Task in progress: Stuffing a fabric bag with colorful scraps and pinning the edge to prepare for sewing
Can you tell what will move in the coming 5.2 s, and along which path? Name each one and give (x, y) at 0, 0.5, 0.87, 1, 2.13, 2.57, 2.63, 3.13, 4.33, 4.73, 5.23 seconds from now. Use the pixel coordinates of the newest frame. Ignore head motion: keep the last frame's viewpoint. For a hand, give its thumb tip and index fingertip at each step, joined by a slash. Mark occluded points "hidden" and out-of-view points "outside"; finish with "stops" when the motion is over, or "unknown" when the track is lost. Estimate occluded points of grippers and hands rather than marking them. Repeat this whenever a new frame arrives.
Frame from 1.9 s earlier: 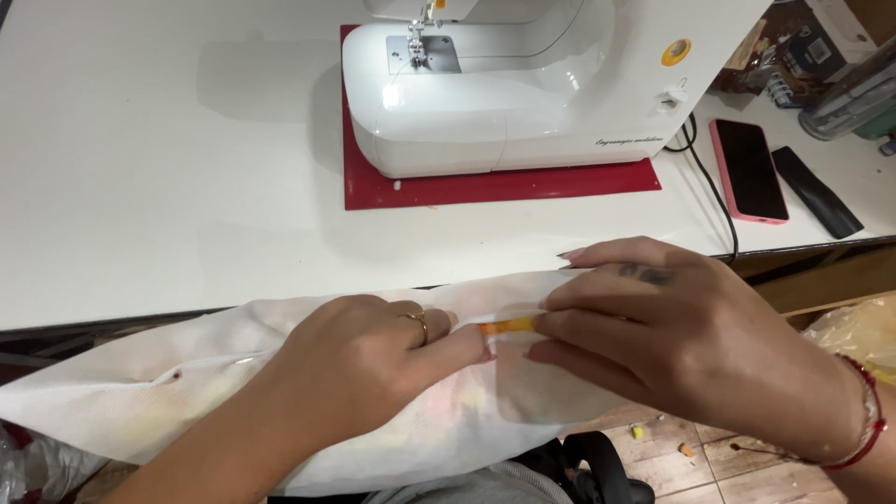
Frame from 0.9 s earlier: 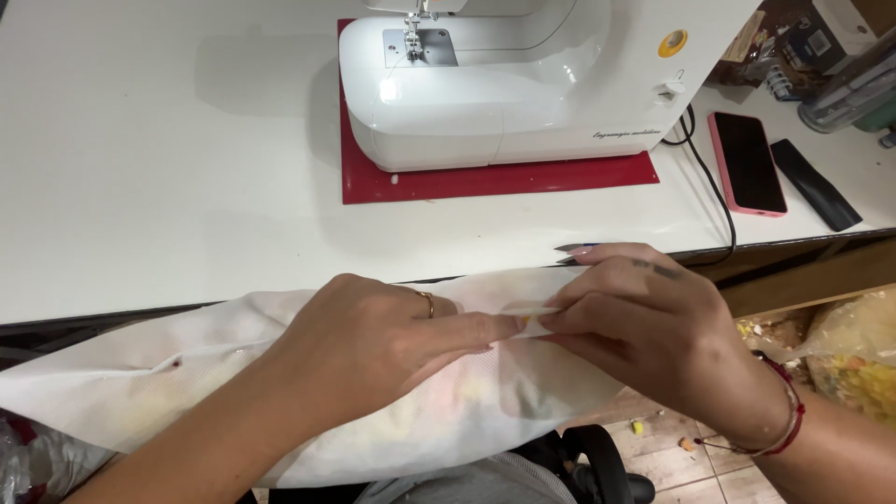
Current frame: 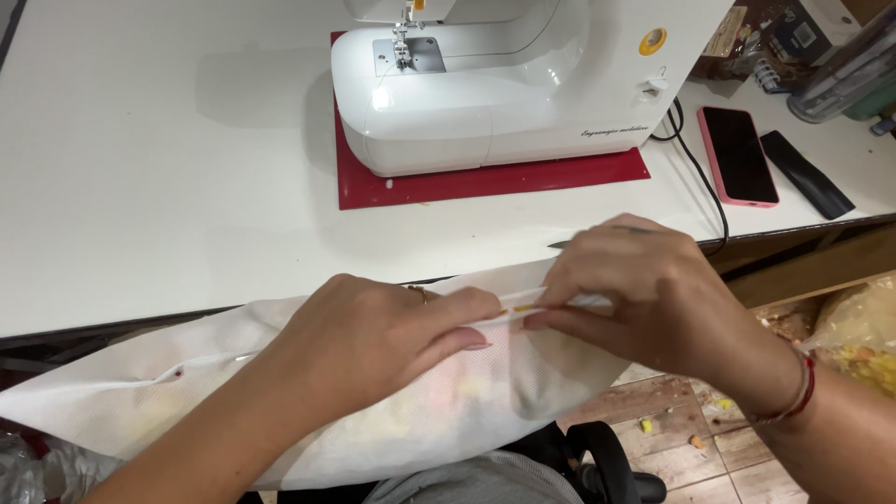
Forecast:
white stuffed fabric bag: (385, 406) (380, 402) (389, 406) (391, 401) (402, 394) (394, 391) (391, 392) (389, 392) (403, 405) (413, 411) (417, 414)
left hand: (479, 337)/(484, 314) (468, 332)/(455, 286) (519, 332)/(472, 292) (509, 335)/(478, 301) (496, 315)/(489, 318) (494, 316)/(484, 314) (493, 316)/(482, 316) (489, 316)/(475, 320) (502, 323)/(477, 326) (501, 325)/(474, 323) (515, 325)/(487, 321)
right hand: (530, 327)/(541, 310) (522, 309)/(535, 305) stops

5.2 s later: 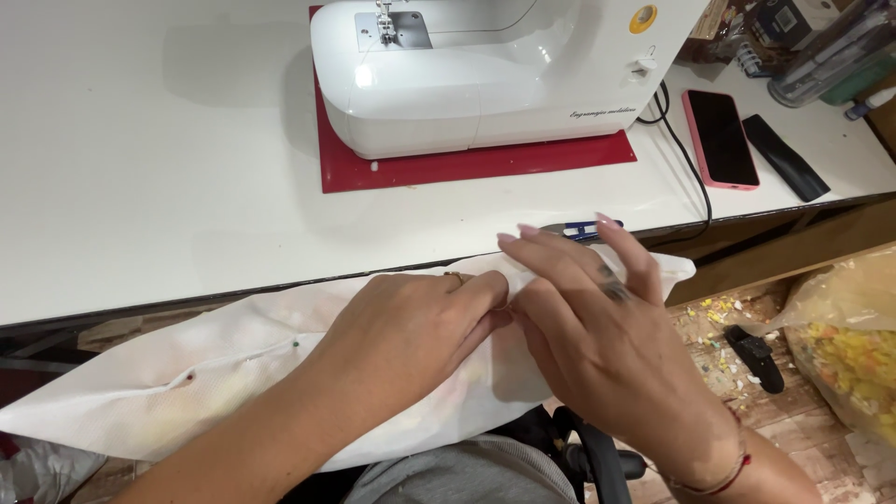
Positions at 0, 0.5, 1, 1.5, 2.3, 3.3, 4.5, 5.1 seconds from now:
white stuffed fabric bag: (406, 406) (383, 397) (372, 390) (375, 395) (343, 400) (260, 374) stops
left hand: (504, 313)/(476, 310) (482, 319)/(484, 302) (462, 310)/(487, 320) (467, 327)/(490, 336) (377, 359)/(382, 328) (413, 326)/(492, 344) (553, 358)/(543, 327) (521, 337)/(481, 328)
right hand: (525, 298)/(534, 320) (524, 307)/(524, 308) (519, 306)/(522, 309) (507, 336)/(502, 326) (495, 328)/(505, 318) (580, 381)/(583, 371) (574, 347)/(605, 318) (578, 333)/(611, 302)

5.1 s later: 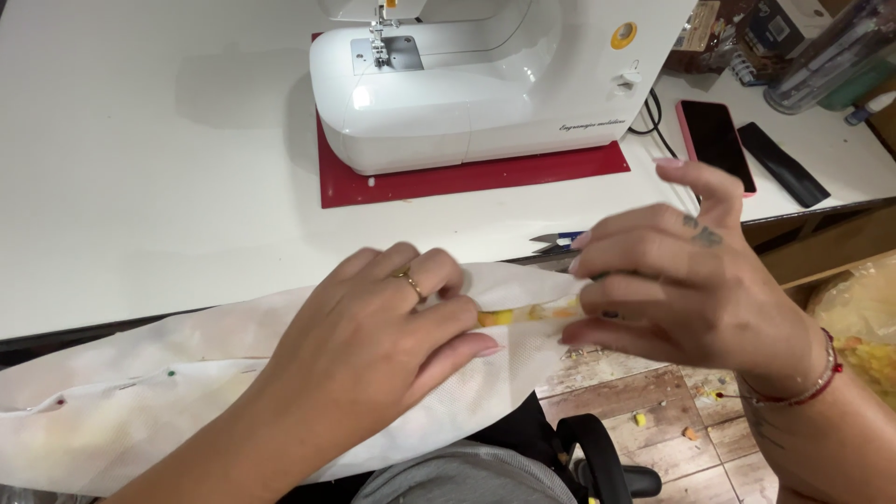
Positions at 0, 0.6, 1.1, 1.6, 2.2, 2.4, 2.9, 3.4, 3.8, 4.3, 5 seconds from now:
white stuffed fabric bag: (245, 375) (251, 370) (248, 371) (250, 370) (248, 362) (257, 367) (271, 363) (257, 358) (269, 362) stops
left hand: (496, 339)/(459, 331) (491, 332)/(454, 319) (484, 347)/(464, 326) (483, 348)/(469, 304) (484, 372)/(444, 315) (517, 353)/(483, 299) (505, 324)/(497, 310) (492, 316)/(485, 298) (532, 321)/(503, 299) (520, 322)/(489, 306) (528, 306)/(513, 299)
right hand: (555, 336)/(585, 305) (563, 372)/(569, 355) (551, 342)/(573, 320) (535, 301)/(574, 302) (516, 319)/(553, 314) (521, 313)/(566, 308) (535, 308)/(567, 294) (554, 305)/(563, 297) (559, 307)/(569, 295) (558, 310)/(579, 302) (549, 300)/(563, 295)

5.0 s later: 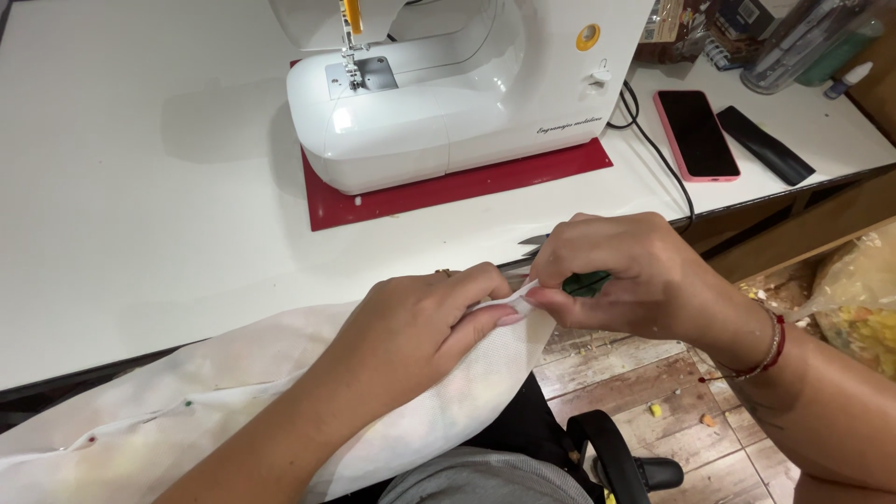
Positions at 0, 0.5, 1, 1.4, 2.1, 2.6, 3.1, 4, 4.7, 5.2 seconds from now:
white stuffed fabric bag: (259, 392) (250, 396) (262, 458) (228, 446) (271, 452) (281, 449) (296, 452) (282, 423) (290, 421) (277, 427)
left hand: (509, 314)/(496, 308) (505, 306)/(498, 309) (511, 410)/(507, 407) (480, 362)/(483, 351) (499, 371)/(502, 361) (501, 368)/(497, 372) (510, 374)/(508, 368) (484, 365)/(501, 355) (489, 360)/(501, 352) (476, 350)/(502, 339)
right hand: (526, 307)/(539, 301) (553, 145)/(555, 123) outside (641, 253)/(655, 244) (548, 378)/(571, 390) (540, 358)/(548, 381) (531, 353)/(535, 353) (522, 329)/(525, 330) (503, 331)/(503, 322) (524, 347)/(511, 327)

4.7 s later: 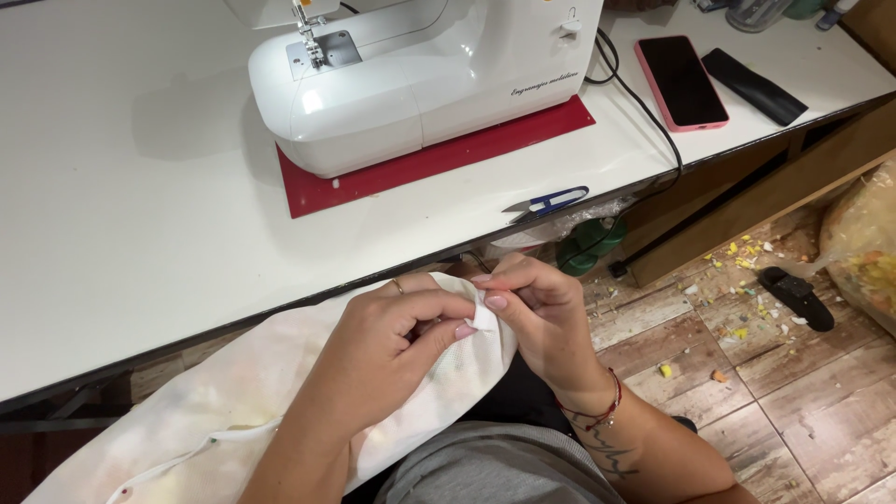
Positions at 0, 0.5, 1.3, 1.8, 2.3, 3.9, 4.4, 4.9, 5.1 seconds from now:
white stuffed fabric bag: (273, 403) (260, 409) (228, 429) (225, 416) (257, 393) (248, 390) (247, 391) (252, 389) (247, 394)
blue-headed sewing pin: hidden hidden (502, 287) (510, 276) (528, 263) (515, 268) (513, 275) hidden hidden
left hand: (470, 327)/(483, 318) (455, 318)/(481, 305) (391, 356)/(405, 321) (410, 341)/(422, 318) (479, 321)/(448, 310) (451, 305)/(445, 305) stops
right hand: (484, 297)/(482, 288) (505, 311)/(490, 292) (526, 271)/(539, 262) (544, 256)/(563, 247) (559, 247)/(583, 231) unknown

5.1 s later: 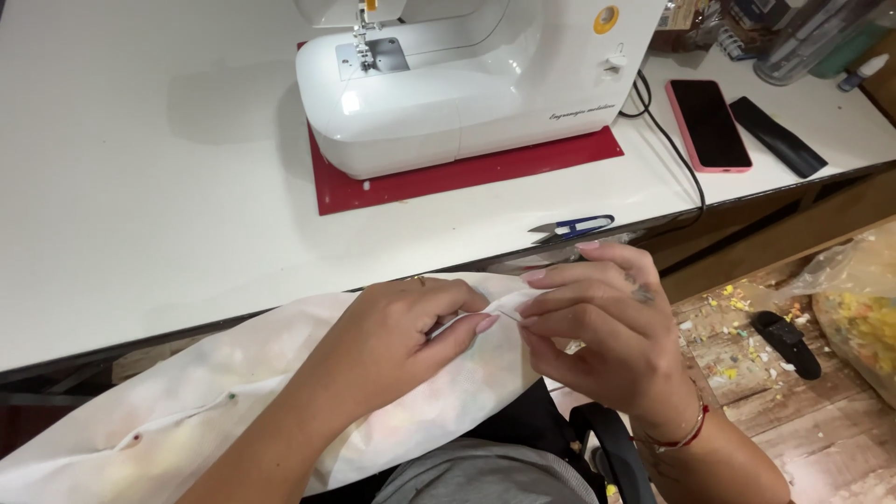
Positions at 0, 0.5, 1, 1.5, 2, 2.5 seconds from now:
thin silver sewing pin: (510, 318) (494, 318) (495, 310) (497, 302) (498, 295) (475, 325)
left hand: (487, 322)/(482, 322) (484, 329)/(476, 323) (490, 342)/(479, 328) (462, 334)/(474, 336) stops
right hand: (515, 315)/(534, 334) (495, 314)/(514, 330) (504, 314)/(509, 309) (504, 316)/(503, 315) (485, 318)/(487, 317) (477, 318)/(475, 308)

